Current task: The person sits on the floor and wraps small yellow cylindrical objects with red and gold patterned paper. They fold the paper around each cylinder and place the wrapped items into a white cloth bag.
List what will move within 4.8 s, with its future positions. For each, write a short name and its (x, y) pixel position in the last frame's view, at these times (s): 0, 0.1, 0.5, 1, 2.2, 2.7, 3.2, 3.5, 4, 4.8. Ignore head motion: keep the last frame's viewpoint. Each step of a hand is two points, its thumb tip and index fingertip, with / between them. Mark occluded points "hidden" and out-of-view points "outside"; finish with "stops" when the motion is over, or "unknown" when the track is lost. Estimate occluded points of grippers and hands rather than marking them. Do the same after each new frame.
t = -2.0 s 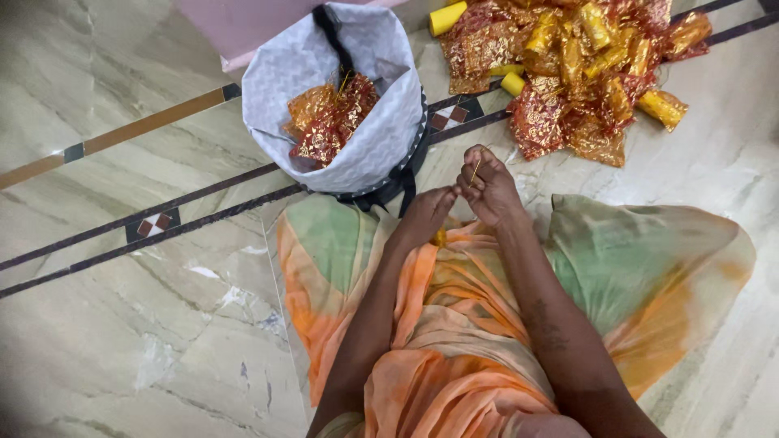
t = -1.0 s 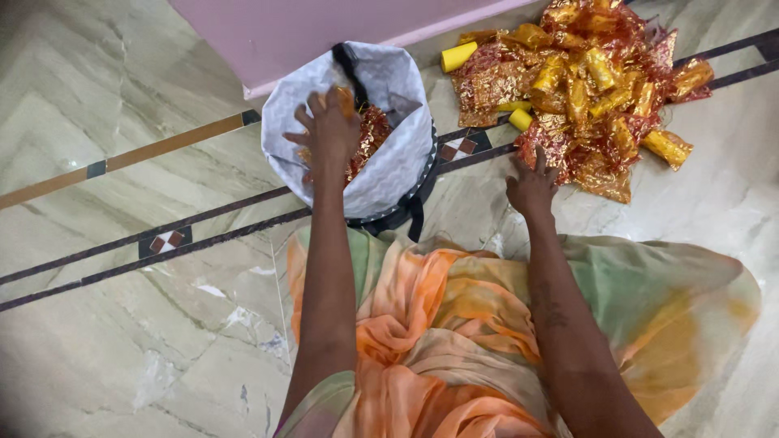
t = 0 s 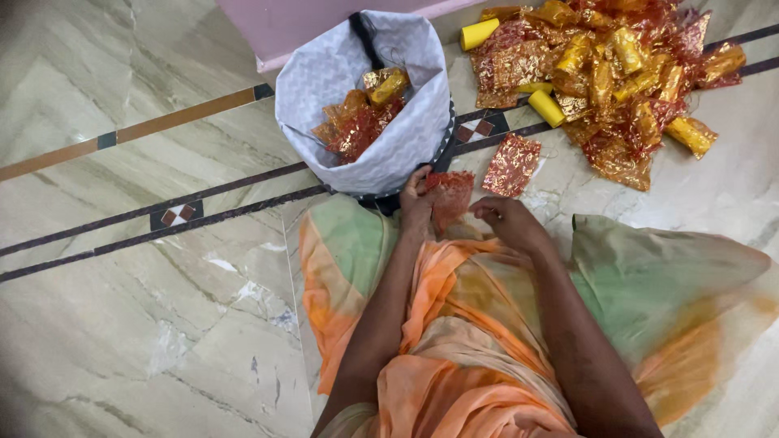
red and gold patterned pouch: (449, 197) (449, 184) (480, 183) (465, 178) (465, 198) (467, 207) (457, 207) (454, 201) (463, 196) (453, 180)
yellow cylinder: (545, 107) (545, 107) (545, 107) (545, 107) (550, 127) (499, 178) (475, 205) (474, 206) (481, 202) (461, 178)
left hand: (442, 189)/(432, 171) (447, 188)/(435, 166) (471, 212)/(457, 168) (469, 204)/(457, 187) (460, 199)/(453, 193) (457, 200)/(453, 197) (449, 199)/(450, 191) (450, 198)/(449, 189) (466, 201)/(463, 195) (441, 186)/(441, 186)
right hand: (476, 215)/(468, 211) (487, 196)/(479, 201) (494, 188)/(490, 192) (482, 193)/(484, 204) (553, 141)/(560, 130) (521, 184)/(515, 169) (489, 210)/(487, 192) (488, 212)/(487, 194) (483, 208)/(490, 196) (480, 192)/(489, 189)

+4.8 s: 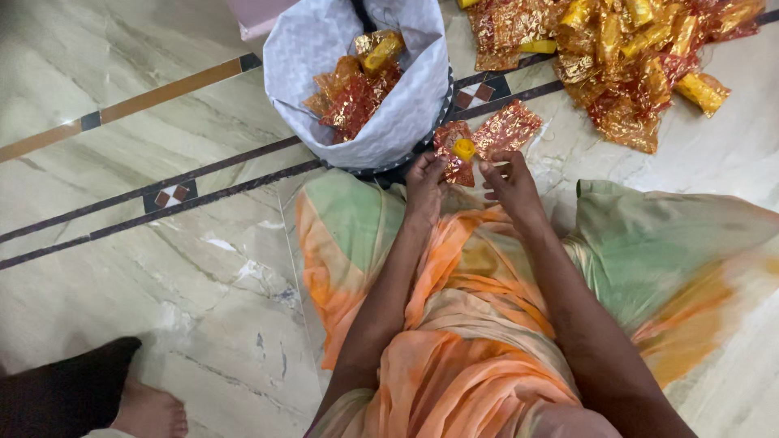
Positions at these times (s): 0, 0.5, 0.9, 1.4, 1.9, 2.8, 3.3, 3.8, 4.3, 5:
red and gold patterned pouch: (455, 152) (454, 159) (483, 162) (464, 180) (448, 176) (488, 192) (474, 196) (471, 187) (473, 190) (457, 155)
yellow cylinder: (463, 150) (466, 156) (479, 166) hidden hidden hidden hidden hidden hidden hidden
left hand: (443, 159)/(443, 159) (436, 158)/(438, 163) (463, 172)/(444, 151) (466, 188)/(471, 173) (455, 182)/(448, 169) (496, 207)/(490, 166) (476, 183)/(487, 188) (482, 191)/(481, 173) (473, 173)/(480, 178) (430, 151)/(437, 155)
right hand: (484, 164)/(494, 160) (497, 155)/(494, 159) (511, 146)/(511, 151) (509, 152)/(509, 158) (488, 180)/(484, 185) (517, 143)/(511, 151) (538, 130)/(528, 142) (535, 131)/(523, 141) (520, 138)/(505, 143) (498, 151)/(498, 161)

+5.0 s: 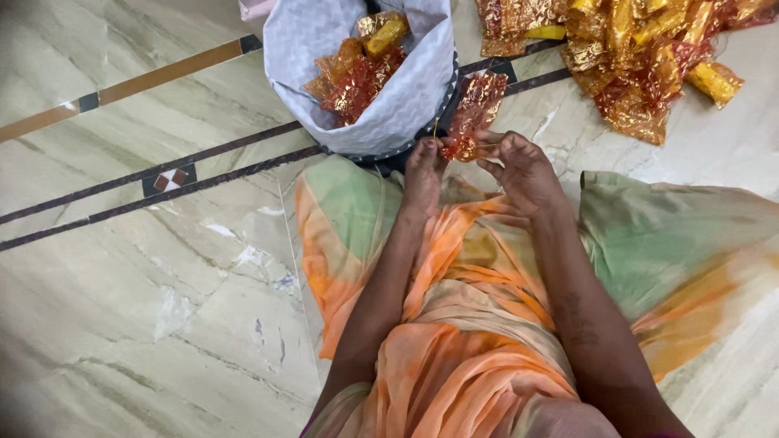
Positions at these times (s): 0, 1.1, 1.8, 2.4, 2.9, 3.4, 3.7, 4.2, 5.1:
red and gold patterned pouch: (460, 147) (465, 158) (463, 180) (478, 173) (483, 176) (476, 173) (501, 186) (501, 197) (500, 217)
left hand: (432, 143)/(439, 147) (435, 143)/(438, 149) (431, 143)/(434, 148) (455, 151)/(454, 153) (476, 167)/(471, 167) (448, 148)/(451, 152) (492, 182)/(488, 173) (496, 180)/(489, 174) (498, 182)/(498, 197)
right hand: (502, 143)/(502, 153) (523, 134)/(517, 145) (498, 139)/(496, 151) (520, 131)/(518, 143) (516, 132)/(513, 140) (527, 124)/(524, 139) (525, 136)/(519, 144) (512, 142)/(508, 150) (521, 137)/(516, 146)

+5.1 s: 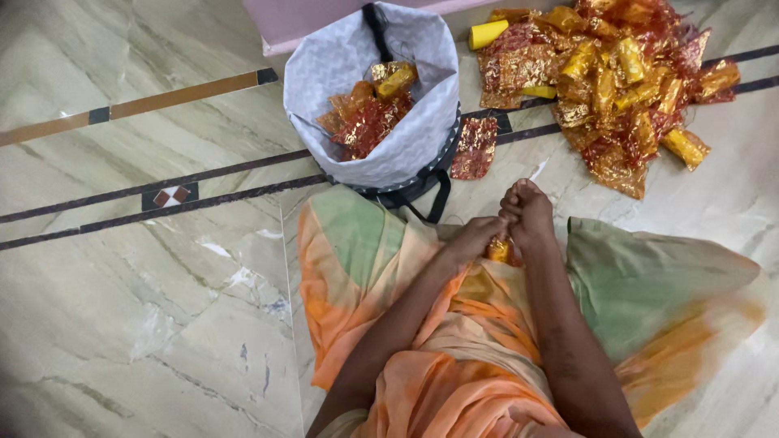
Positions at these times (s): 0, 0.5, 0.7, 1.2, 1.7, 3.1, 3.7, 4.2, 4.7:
red and gold patterned pouch: (500, 248) (468, 213) (454, 196) (408, 142) (335, 56) (391, 75) stops
red and gold patterned pouch: (473, 147) (473, 147) (473, 147) (473, 147) (473, 147) (473, 147) (484, 117) (483, 148) (502, 189)
yellow cylinder: (488, 34) (488, 34) (488, 34) (488, 34) (488, 34) (501, 90) (515, 140) stops
orange and gold patterned pouch: (509, 79) (509, 79) (509, 79) (509, 79) (509, 79) (547, 126) (574, 194) stops
left hand: (499, 216)/(499, 230) (450, 186)/(453, 200) (467, 204)/(470, 206) (469, 215)/(470, 213) (362, 130)/(369, 124) (555, 105)/(537, 81) (493, 151)/(481, 125) (471, 167)/(467, 158) (484, 230)/(478, 186)
right hand: (522, 176)/(517, 184) (473, 193)/(468, 186) (480, 187)/(469, 190) (484, 186)/(482, 191) (551, 161)/(551, 162) (452, 224)/(451, 217) (449, 219)/(447, 213) (509, 186)/(506, 185) (512, 186)/(514, 177)

